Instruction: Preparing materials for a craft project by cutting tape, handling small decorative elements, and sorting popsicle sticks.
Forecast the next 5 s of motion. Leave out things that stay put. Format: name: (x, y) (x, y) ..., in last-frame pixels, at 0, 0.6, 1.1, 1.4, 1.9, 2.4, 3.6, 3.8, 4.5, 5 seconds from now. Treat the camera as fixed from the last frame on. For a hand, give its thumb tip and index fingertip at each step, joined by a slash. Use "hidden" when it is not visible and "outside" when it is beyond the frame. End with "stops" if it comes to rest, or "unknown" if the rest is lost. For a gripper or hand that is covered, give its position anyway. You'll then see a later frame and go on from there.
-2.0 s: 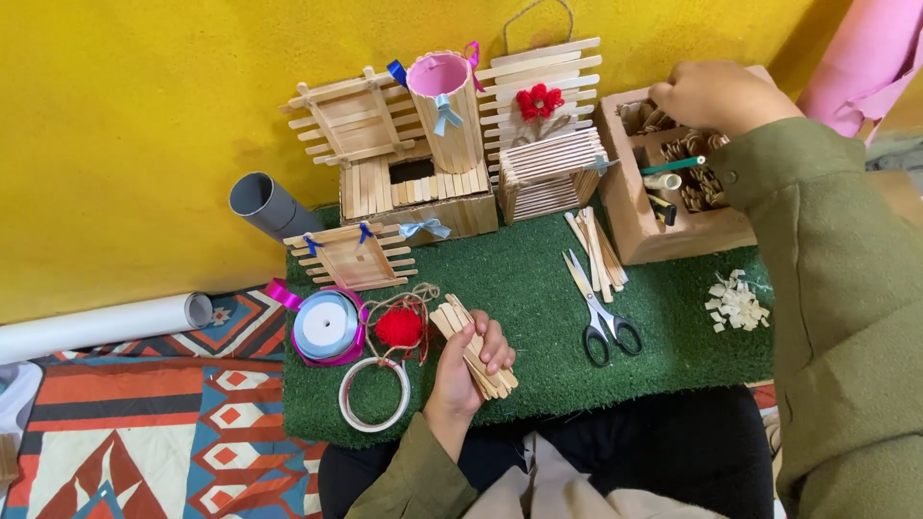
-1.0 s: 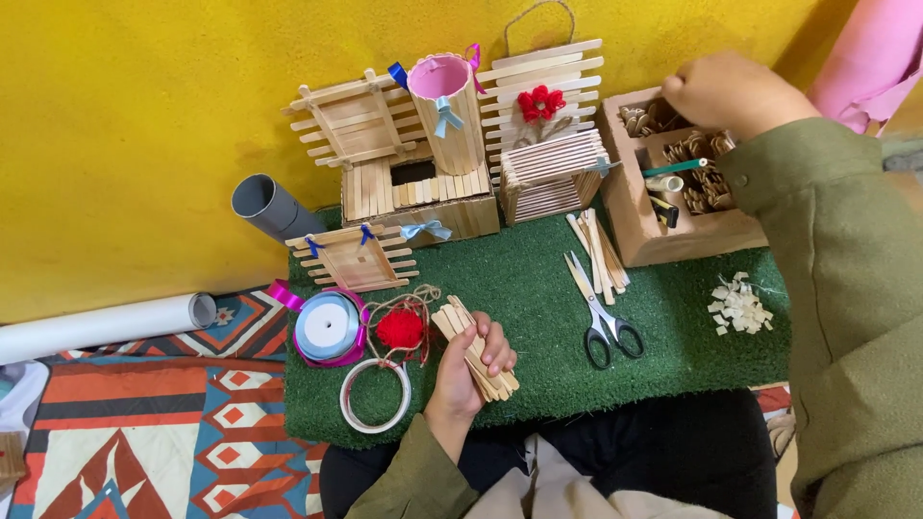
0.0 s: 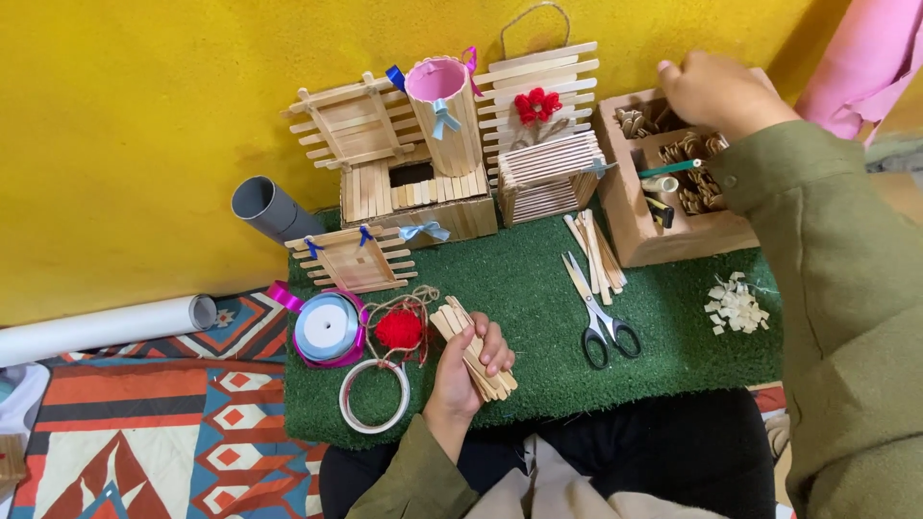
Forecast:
handful of popsicle sticks: (645, 120) (637, 114) (634, 116) (634, 119) (638, 117) (639, 119) (654, 98) (656, 102) (647, 101) (706, 65)
right hand: (666, 64)/(684, 82) (626, 129)/(649, 111) (625, 130)/(649, 108) (624, 140)/(648, 112) (618, 123)/(639, 120) (633, 127)/(647, 116) (648, 108)/(643, 87) (648, 119)/(639, 101) (648, 111)/(637, 100) (705, 52)/(719, 48)

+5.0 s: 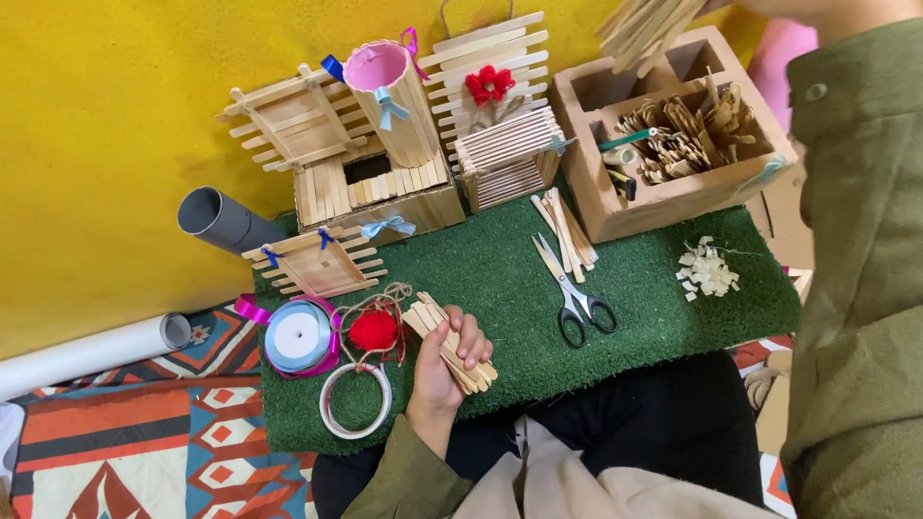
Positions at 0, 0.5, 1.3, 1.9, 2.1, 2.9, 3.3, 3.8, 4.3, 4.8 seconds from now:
large bundle of popsicle sticks: (448, 343) (445, 343) (462, 346) (464, 332) (461, 332) (465, 336) (462, 334) (462, 334) (465, 336) (458, 339)
handful of popsicle sticks: (649, 26) (505, 316) (473, 328) hidden hidden hidden hidden hidden hidden hidden
small bunch of popsicle sticks: hidden hidden hidden hidden hidden hidden (621, 74) (561, 305) (479, 331) hidden
left hand: (442, 322)/(451, 327) (446, 325)/(463, 302) (495, 353)/(486, 319) (478, 348)/(481, 320) (476, 346)/(479, 319) (481, 346)/(482, 317) (478, 345)/(480, 316) (473, 348)/(476, 320) (494, 348)/(473, 314) (479, 350)/(479, 325)
right hand: (647, 13)/(661, 8) (505, 302)/(492, 292) (508, 309)/(511, 278) (676, 53)/(682, 48) (620, 62)/(639, 69) (576, 85)/(594, 82) (624, 57)/(619, 60) (555, 283)/(554, 260) (474, 341)/(466, 292) (530, 266)/(537, 259)

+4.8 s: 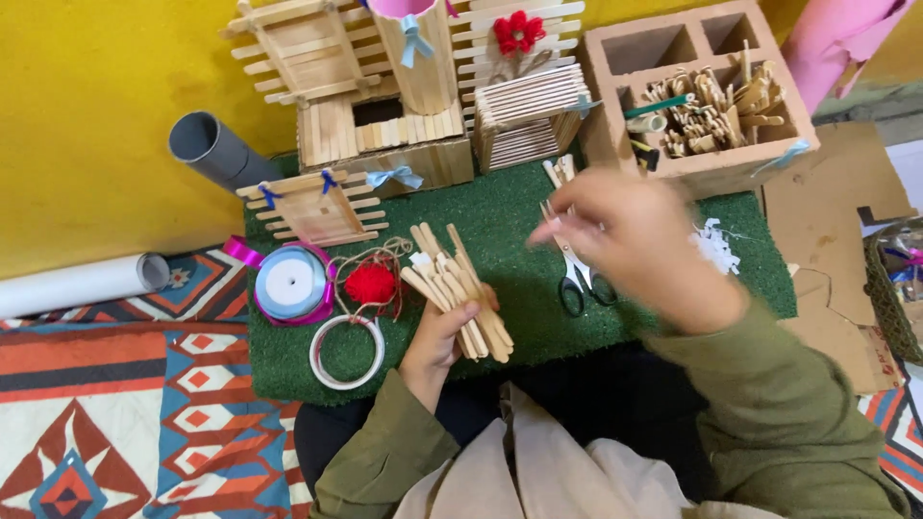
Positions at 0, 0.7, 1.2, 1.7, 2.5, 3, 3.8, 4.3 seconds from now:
few loose popsicle sticks: hidden hidden hidden hidden (489, 310) (485, 309) (502, 275) (513, 265)
left hand: (478, 307)/(478, 283) (472, 295)/(476, 266) (474, 293)/(477, 266) (470, 298)/(478, 275) (483, 305)/(462, 278) stops
right hand: (548, 214)/(556, 209) (595, 38)/(633, 64) (596, 21)/(611, 49) outside (505, 316)/(509, 311) (484, 320)/(492, 287) (514, 293)/(523, 266) (539, 278)/(534, 256)

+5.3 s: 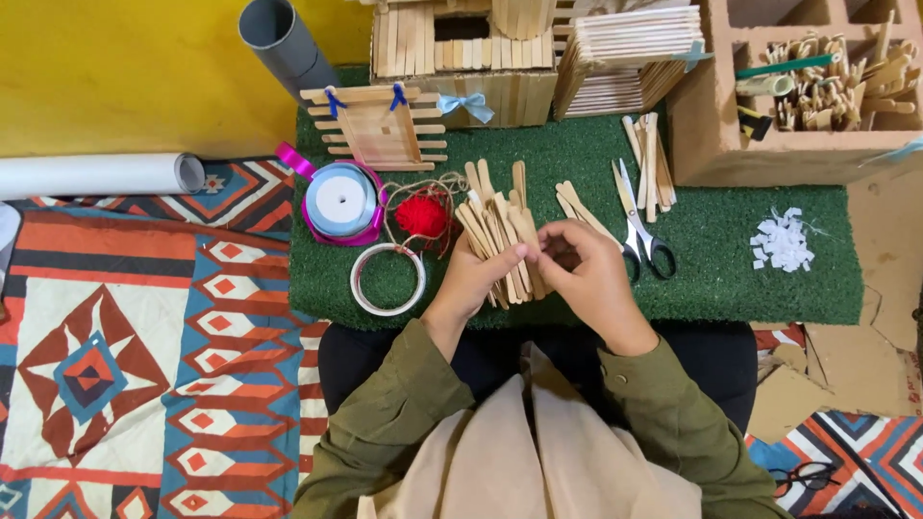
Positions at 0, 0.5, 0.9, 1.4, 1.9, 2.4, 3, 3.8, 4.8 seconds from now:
large bundle of popsicle sticks: (500, 238) (493, 236) (501, 239) (497, 239) (488, 238) (490, 239) (491, 242) (489, 240) (463, 243)
single popsicle stick: hidden hidden hidden hidden (601, 212) (604, 201) (605, 214) (616, 240) (496, 214)
left hand: (532, 249)/(511, 224) (532, 253)/(510, 227) (530, 255)/(508, 228) (530, 259)/(510, 224) (526, 257)/(507, 224) (525, 259)/(505, 226) (523, 262)/(505, 229) (521, 262)/(502, 228) (488, 258)/(472, 224)
right hand: (531, 257)/(537, 242) (548, 248)/(548, 226) (531, 250)/(531, 227) (532, 250)/(535, 250) (597, 210)/(592, 204) (605, 208)/(608, 185) (614, 241)/(617, 228) (615, 221)/(613, 235) (597, 242)/(603, 238)

